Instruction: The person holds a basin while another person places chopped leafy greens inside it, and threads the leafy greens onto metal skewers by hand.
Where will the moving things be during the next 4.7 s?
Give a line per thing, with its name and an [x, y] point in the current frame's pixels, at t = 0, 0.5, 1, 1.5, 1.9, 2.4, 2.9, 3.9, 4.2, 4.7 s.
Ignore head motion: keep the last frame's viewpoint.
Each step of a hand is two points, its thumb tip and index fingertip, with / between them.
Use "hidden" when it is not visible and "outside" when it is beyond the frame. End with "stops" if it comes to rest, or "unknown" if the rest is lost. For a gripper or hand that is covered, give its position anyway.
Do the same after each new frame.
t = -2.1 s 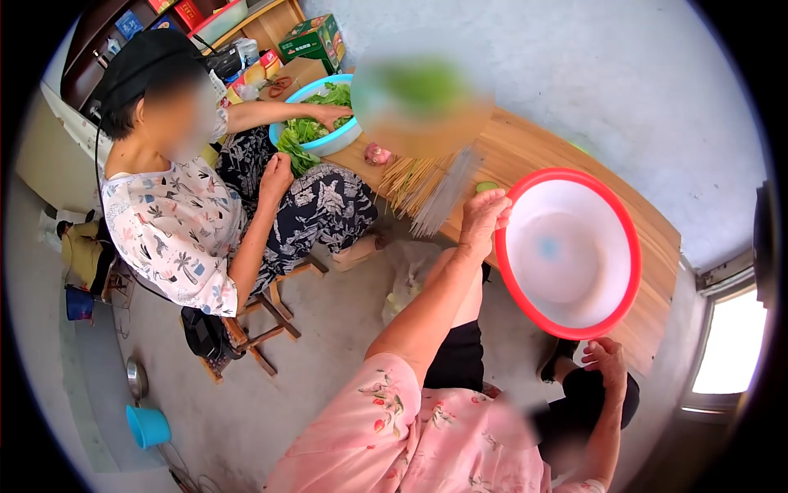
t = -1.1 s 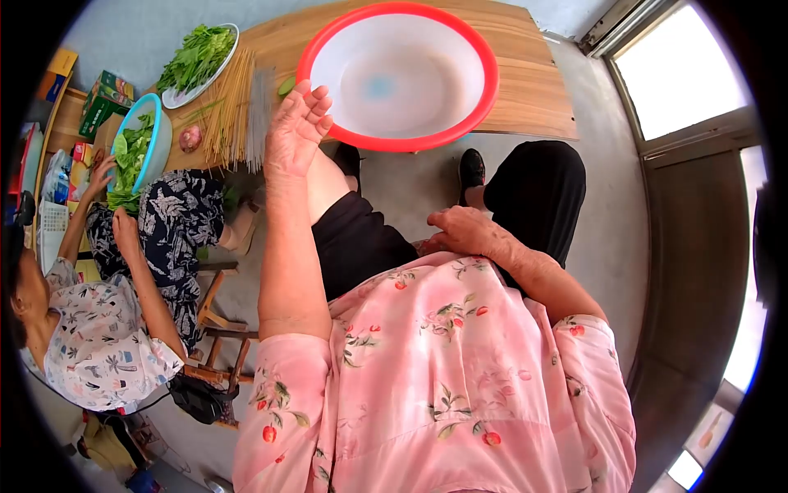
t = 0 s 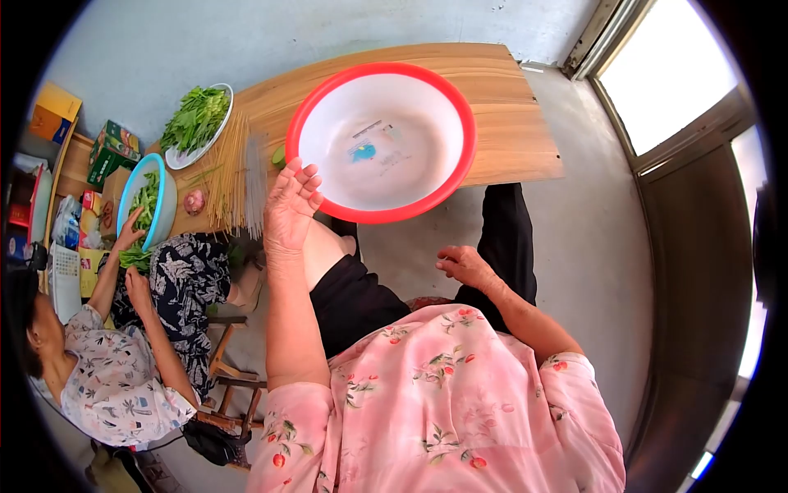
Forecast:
left hand: [290, 179]/[298, 161] [306, 183]/[314, 164] [319, 185]/[325, 166] [325, 186]/[332, 167] [323, 178]/[331, 162] [336, 174]/[342, 160] unknown
right hand: [438, 265]/[440, 259] [444, 266]/[444, 263] [434, 197]/[423, 199] [437, 194]/[431, 192] [456, 195]/[451, 189] [465, 230]/[449, 233] [428, 281]/[426, 269] [434, 282]/[434, 272] stops

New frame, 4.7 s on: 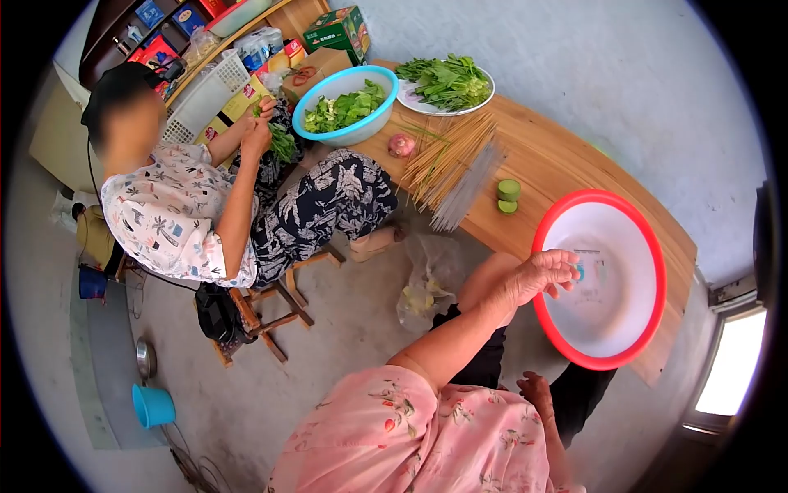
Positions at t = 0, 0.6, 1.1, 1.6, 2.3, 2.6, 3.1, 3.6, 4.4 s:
thin bamboo skewer: hidden hidden hidden hidden hidden hidden [462, 169] [472, 200] [474, 235]
left hand: [569, 272]/[575, 260] [572, 272]/[578, 262] [555, 249]/[566, 243] [447, 220]/[446, 218] [441, 201]/[437, 201] [438, 199]/[436, 201] [444, 207]/[444, 208] [460, 244]/[459, 248] [447, 277]/[447, 280]

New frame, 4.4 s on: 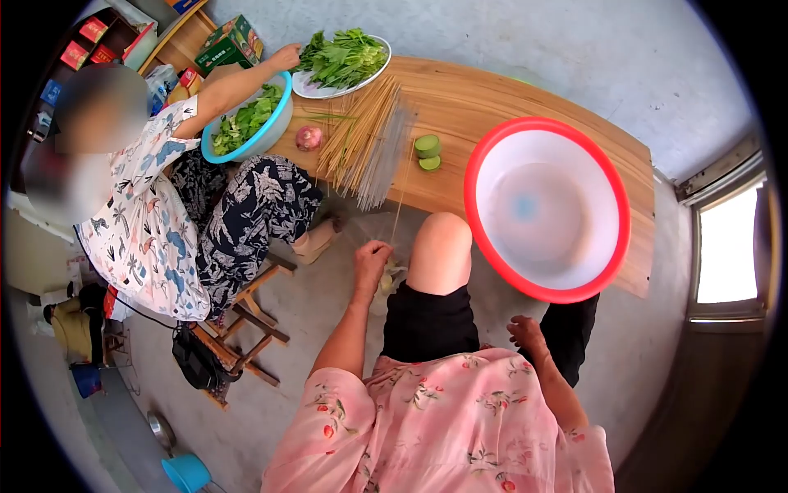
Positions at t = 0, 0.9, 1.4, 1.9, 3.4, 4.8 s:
white basin with red rim: [547, 210] [547, 210] [547, 210] [547, 210] [388, 77] [369, 99]
thin bamboo skewer: [401, 197] [392, 166] [399, 149] [407, 133] hidden hidden
left hand: [388, 247]/[390, 250] [379, 218]/[377, 219] [401, 196]/[399, 200] [455, 156]/[449, 157] [394, 146]/[388, 140] [379, 158]/[372, 154]

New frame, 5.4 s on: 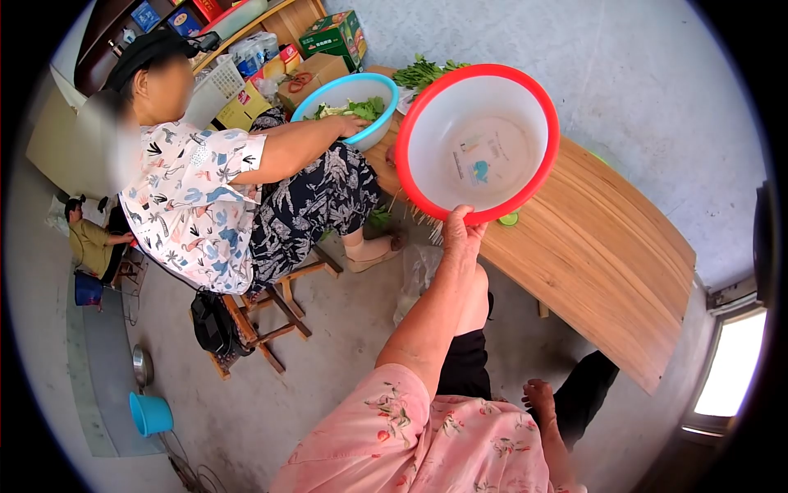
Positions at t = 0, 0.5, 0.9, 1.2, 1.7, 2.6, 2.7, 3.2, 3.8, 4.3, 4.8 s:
white basin with red rim: [477, 143] [478, 145] [475, 147] [473, 147] [471, 149] [483, 154] [493, 154] [541, 164] [578, 193] [584, 210] [536, 168]
left hand: [471, 206]/[466, 198] [471, 208]/[465, 200] [470, 208]/[463, 200] [468, 207]/[461, 201] [466, 206]/[460, 200] [471, 208]/[462, 205] [479, 208]/[466, 200] [509, 222]/[500, 210] [527, 234]/[522, 226] [533, 240]/[529, 231] [502, 219]/[494, 213]

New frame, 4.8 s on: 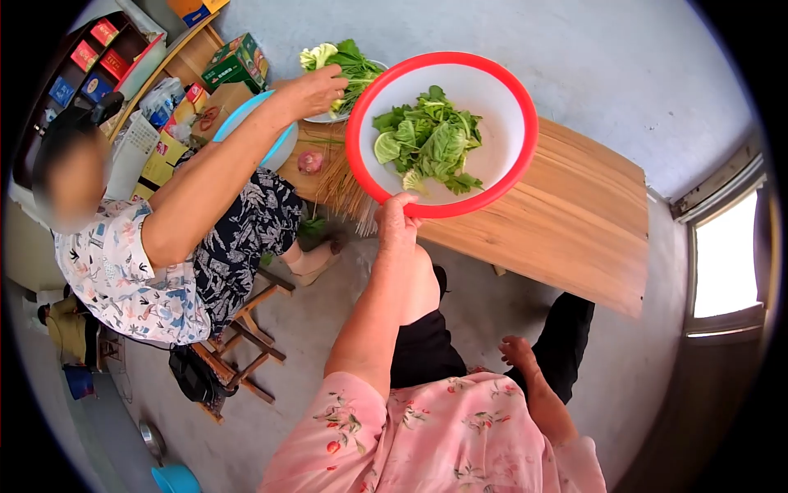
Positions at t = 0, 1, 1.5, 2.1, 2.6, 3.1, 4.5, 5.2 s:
white basin with red rim: [442, 134] [538, 222] [542, 227] stops
left hand: [411, 195]/[404, 191] [482, 254]/[482, 243] [497, 252]/[491, 242] [379, 241]/[381, 247] [385, 224]/[389, 231] [386, 226]/[389, 231] [383, 230]/[383, 236] [379, 228]/[377, 227]
right hand: [500, 346]/[504, 341] [500, 347]/[503, 339] [501, 346]/[504, 342] [502, 348]/[503, 343] [502, 351]/[504, 344] [502, 349]/[505, 346] [504, 353]/[508, 346] [498, 368]/[501, 357]

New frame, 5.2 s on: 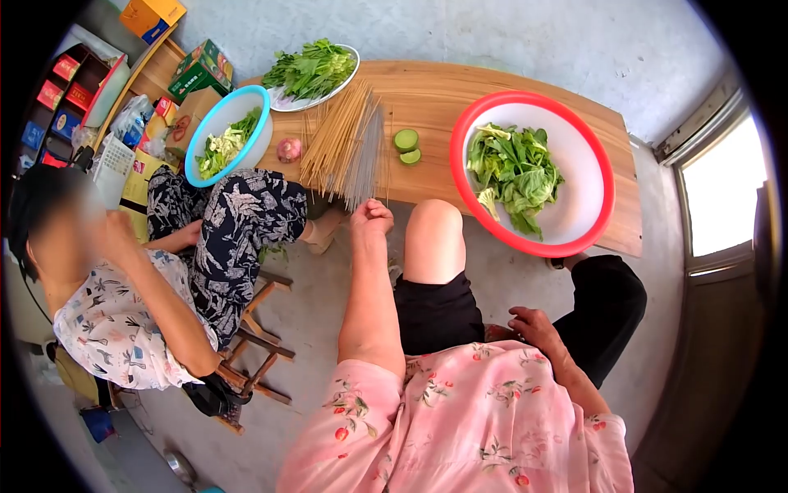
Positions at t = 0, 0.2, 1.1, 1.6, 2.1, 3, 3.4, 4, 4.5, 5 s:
thin metal skewer: [376, 155] [377, 145] [565, 213] [593, 185] [589, 161] [576, 174] [575, 173] [575, 177] stops
leafy green piece: hidden hidden hidden hidden [517, 148] [542, 130] [541, 128] [542, 130] stops
left hand: [368, 200]/[367, 199] [373, 185]/[373, 189] [524, 278]/[525, 283] [509, 144]/[513, 137] [517, 163]/[525, 162] [543, 117]/[545, 118] [543, 115]/[544, 115] [544, 120]/[545, 117] [542, 122]/[541, 120] [545, 125]/[544, 124]
right hand: [513, 323]/[513, 311] [512, 323]/[512, 312] [590, 169]/[576, 165] [610, 133]/[599, 128] [598, 128]/[588, 121] [563, 139]/[555, 129] [562, 138]/[551, 128] [562, 140]/[549, 130] [563, 143]/[551, 133] [561, 144]/[550, 137]

